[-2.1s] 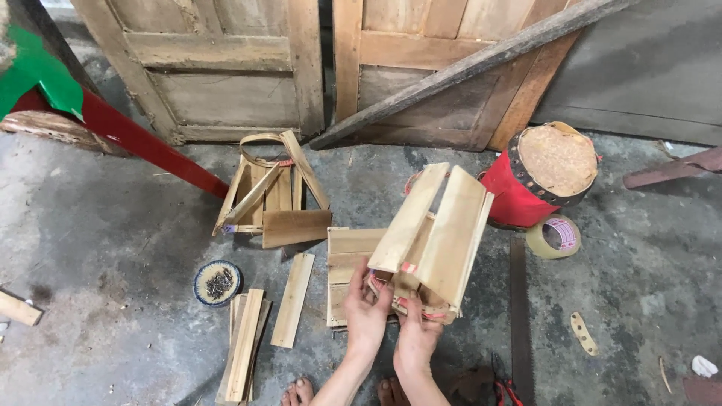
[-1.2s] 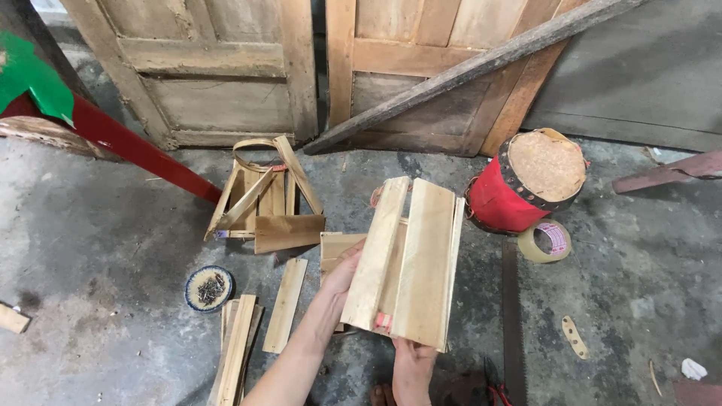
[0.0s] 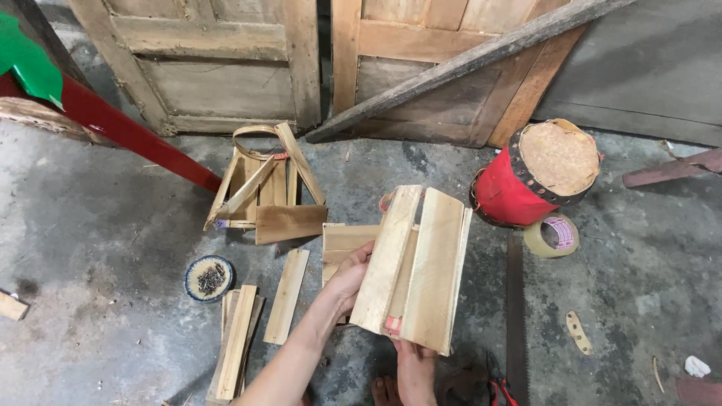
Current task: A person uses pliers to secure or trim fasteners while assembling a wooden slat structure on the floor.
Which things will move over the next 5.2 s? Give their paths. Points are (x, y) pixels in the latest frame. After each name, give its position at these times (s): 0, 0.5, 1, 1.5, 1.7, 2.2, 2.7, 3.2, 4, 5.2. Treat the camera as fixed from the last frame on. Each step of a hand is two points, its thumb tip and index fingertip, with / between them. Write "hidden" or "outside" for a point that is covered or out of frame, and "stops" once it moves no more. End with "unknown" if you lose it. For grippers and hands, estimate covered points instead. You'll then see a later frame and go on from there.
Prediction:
wooden slat drum shell: (413, 267) (397, 278) (389, 284) (378, 305) (381, 315) (380, 326) (384, 304) (375, 266) (381, 239) (392, 241)
left hand: (384, 262)/(390, 243) (381, 261)/(383, 249) (379, 264)/(382, 256) (344, 283)/(353, 276) (373, 279)/(381, 273) (376, 281)/(390, 280) (348, 224)/(363, 253) (290, 216)/(327, 232) (356, 199)/(332, 193) (365, 210)/(334, 194)
right hand: (404, 331)/(404, 317) (396, 344)/(398, 335) unknown

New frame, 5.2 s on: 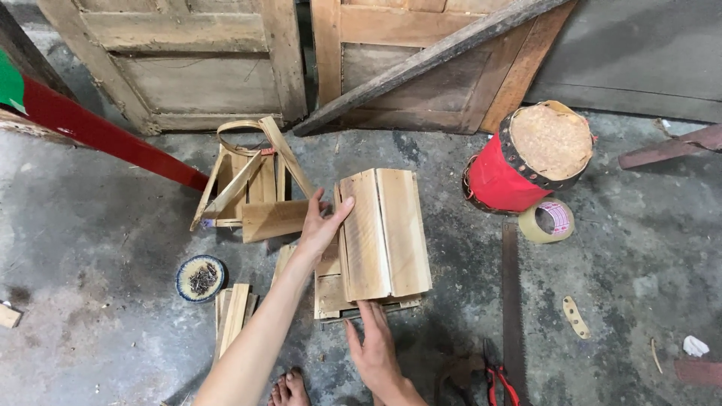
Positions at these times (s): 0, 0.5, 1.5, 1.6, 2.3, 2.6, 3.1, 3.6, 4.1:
left hand: (352, 204)/(322, 189) (367, 319)/(329, 264) (356, 299)/(345, 276) (355, 301)/(347, 278) (356, 305)/(349, 279) (358, 305)/(349, 279) (363, 305)/(351, 275) (361, 309)/(353, 281) (363, 300)/(345, 281)
right hand: (347, 324)/(354, 296) (358, 331)/(355, 298) (386, 305)/(388, 305) (385, 305)/(387, 305) (385, 303)/(386, 296) (384, 308)/(388, 298) (386, 307)/(385, 298) (387, 304)/(388, 306) (386, 306)/(383, 309)

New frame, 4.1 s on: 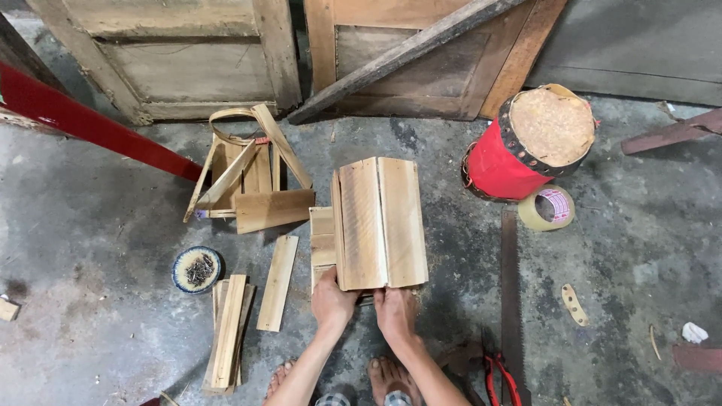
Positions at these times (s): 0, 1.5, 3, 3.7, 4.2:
right hand: (383, 294)/(380, 296) (376, 289)/(384, 281) (371, 286)/(377, 272) (498, 399)/(500, 386) (487, 383)/(510, 369)

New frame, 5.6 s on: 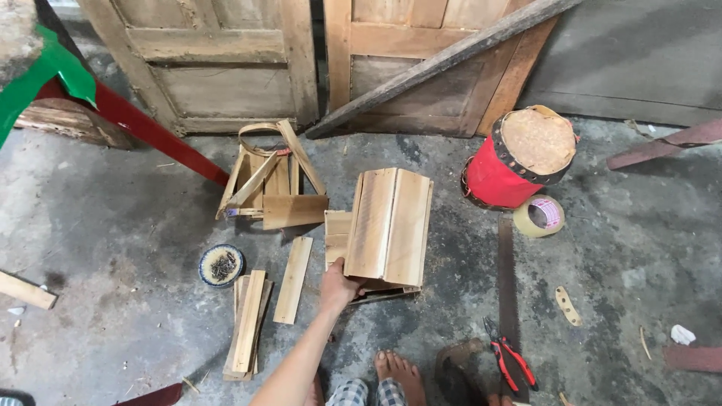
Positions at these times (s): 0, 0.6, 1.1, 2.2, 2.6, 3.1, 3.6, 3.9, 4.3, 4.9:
red-handled pliers: (503, 351) (503, 351) (503, 351) (503, 351) (503, 351) (504, 351) (389, 301) (389, 293) stops
dark claw hammer: (466, 371) (455, 371) (386, 318) (454, 355) stops
right hand: (380, 360)/(389, 355) (389, 368)/(396, 358) (403, 350)/(409, 336) (457, 389)/(467, 372) (475, 378)/(488, 363) (497, 369)/(516, 344) (383, 314)/(396, 285) (383, 300)/(396, 278) (380, 297)/(390, 280) (383, 298)/(389, 286)

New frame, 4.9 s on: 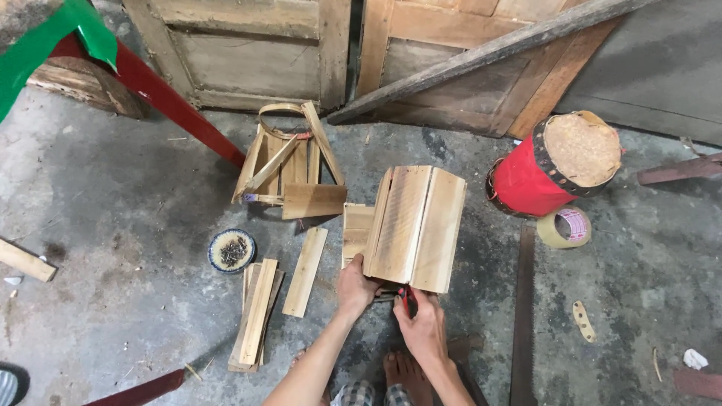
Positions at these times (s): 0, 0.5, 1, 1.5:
left hand: (378, 282)/(367, 261) (378, 283)/(371, 267) (375, 281)/(364, 268) (385, 296)/(381, 283)
right hand: (399, 303)/(406, 291) (399, 318)/(413, 289) stops

